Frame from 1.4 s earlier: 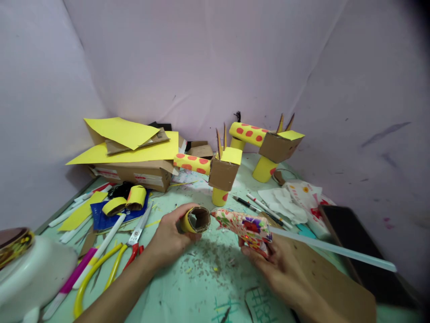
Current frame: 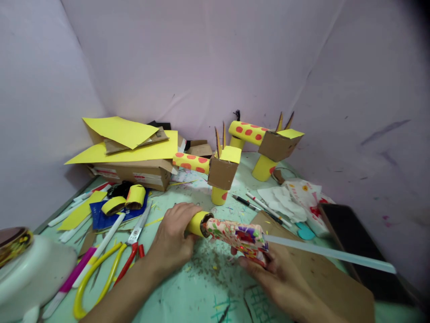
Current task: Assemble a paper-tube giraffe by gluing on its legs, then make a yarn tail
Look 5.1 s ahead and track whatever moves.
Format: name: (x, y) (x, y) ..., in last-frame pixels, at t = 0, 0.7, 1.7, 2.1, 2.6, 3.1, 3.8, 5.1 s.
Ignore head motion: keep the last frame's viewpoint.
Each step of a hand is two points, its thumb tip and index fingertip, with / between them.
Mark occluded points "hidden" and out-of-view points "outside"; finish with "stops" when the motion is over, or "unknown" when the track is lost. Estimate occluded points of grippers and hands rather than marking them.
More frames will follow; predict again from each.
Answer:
floral-patterned hot glue gun: (241, 238) (244, 231) (245, 232) (241, 241) (252, 225) (261, 182) (253, 187) hidden
short yellow cardboard leg tube: (200, 224) (200, 225) (200, 225) (200, 224) (189, 212) (184, 208) (178, 204) (188, 210)
spotted paper-tube giraffe with blue ears, no tail: (212, 168) (212, 168) (212, 168) (212, 168) (212, 168) (212, 168) hidden (222, 201)
left hand: (190, 232)/(203, 213) (191, 231)/(204, 214) (192, 231)/(205, 214) (191, 231)/(204, 214) (195, 221)/(191, 201) (193, 216)/(185, 198) (188, 212)/(182, 195) (196, 222)/(187, 206)
right hand: (239, 256)/(231, 249) (240, 251)/(237, 249) (240, 250)/(236, 250) (238, 258)/(237, 263) (249, 243)/(242, 239) (255, 189)/(261, 191) unknown

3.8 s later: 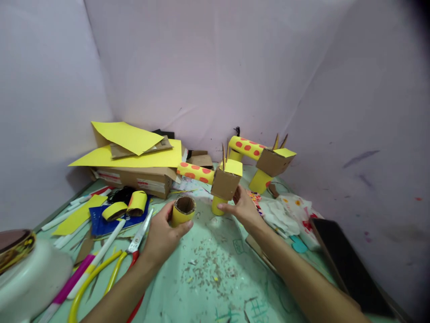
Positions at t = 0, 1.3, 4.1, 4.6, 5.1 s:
short yellow cardboard leg tube: (183, 212) (192, 219) (189, 225) (192, 223) (192, 222)
left hand: (194, 220)/(186, 203) (199, 231)/(190, 215) (192, 236)/(193, 205) (197, 234)/(195, 211) (201, 236)/(193, 212)

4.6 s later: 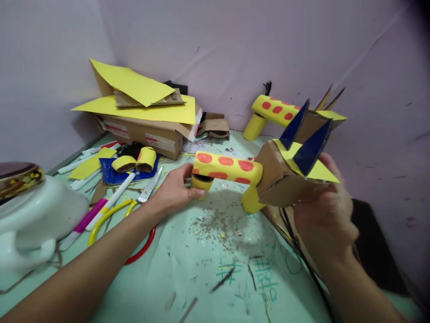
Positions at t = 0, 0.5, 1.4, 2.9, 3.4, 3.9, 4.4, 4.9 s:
spotted paper-tube giraffe with blue ears, no tail: (265, 173) (260, 176) (271, 164) (264, 175) (264, 174) (249, 170) (249, 170) (221, 153)
left hand: (206, 193)/(205, 172) (210, 196)/(203, 173) (210, 194)/(205, 176) (199, 198)/(200, 164) (210, 195)/(206, 176) (208, 194)/(205, 177) stops
right hand: (323, 193)/(321, 157) (233, 190)/(217, 143) (224, 179)/(216, 148) (271, 238)/(282, 252) (269, 208)/(283, 179) (248, 186)/(220, 141) (253, 159)/(244, 153) (220, 168)/(229, 164)

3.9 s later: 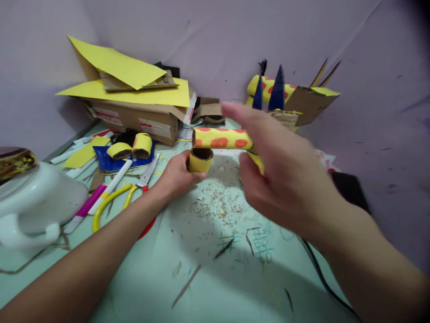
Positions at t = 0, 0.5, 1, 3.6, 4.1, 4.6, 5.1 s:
spotted paper-tube giraffe with blue ears, no tail: (245, 138) (245, 138) (217, 130) hidden hidden (257, 156) (265, 140)
right hand: (244, 156)/(215, 111) (249, 139)/(240, 134) (216, 150)/(225, 147) unknown

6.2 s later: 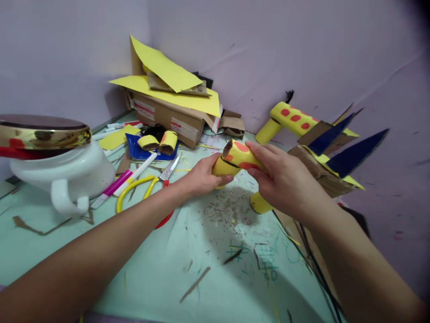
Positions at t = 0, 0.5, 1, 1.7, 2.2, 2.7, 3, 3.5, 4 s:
short yellow cardboard leg tube: (224, 168) (228, 168) (229, 170) (227, 170) (227, 171) (227, 170) (225, 168) (219, 173) (219, 177)
spotted paper-tube giraffe with blue ears, no tail: (302, 164) (302, 164) (298, 165) (297, 162) (297, 163) (297, 163) (301, 157) (301, 157) (323, 162)
left hand: (235, 178)/(234, 164) (239, 179)/(235, 162) (239, 183)/(233, 165) (237, 182)/(232, 166) (237, 182)/(233, 166) (237, 182)/(233, 165) (236, 181)/(231, 165) (229, 184)/(228, 165) (202, 178)/(206, 173)
right hand: (253, 167)/(242, 146) (254, 169)/(243, 146) (253, 170)/(241, 149) (251, 168)/(242, 148) (251, 168)/(242, 148) (250, 168)/(241, 148) (254, 179)/(244, 147) (275, 222)/(283, 222) (267, 211)/(271, 201)

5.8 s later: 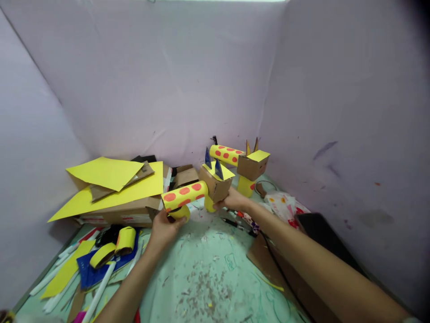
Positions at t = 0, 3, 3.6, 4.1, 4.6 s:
short yellow cardboard leg tube: (179, 214) (174, 284) (175, 286) (173, 288) (175, 285)
spotted paper-tube giraffe with blue ears, no tail: (208, 187) outside outside outside outside
left hand: (186, 216)/(181, 207) (178, 308)/(179, 278) (176, 312)/(176, 285) (171, 311)/(174, 286) (177, 307)/(175, 283)
right hand: (215, 208)/(212, 196) (159, 316)/(156, 244) (163, 284)/(158, 255) (164, 285)/(161, 258) (165, 282)/(163, 256)

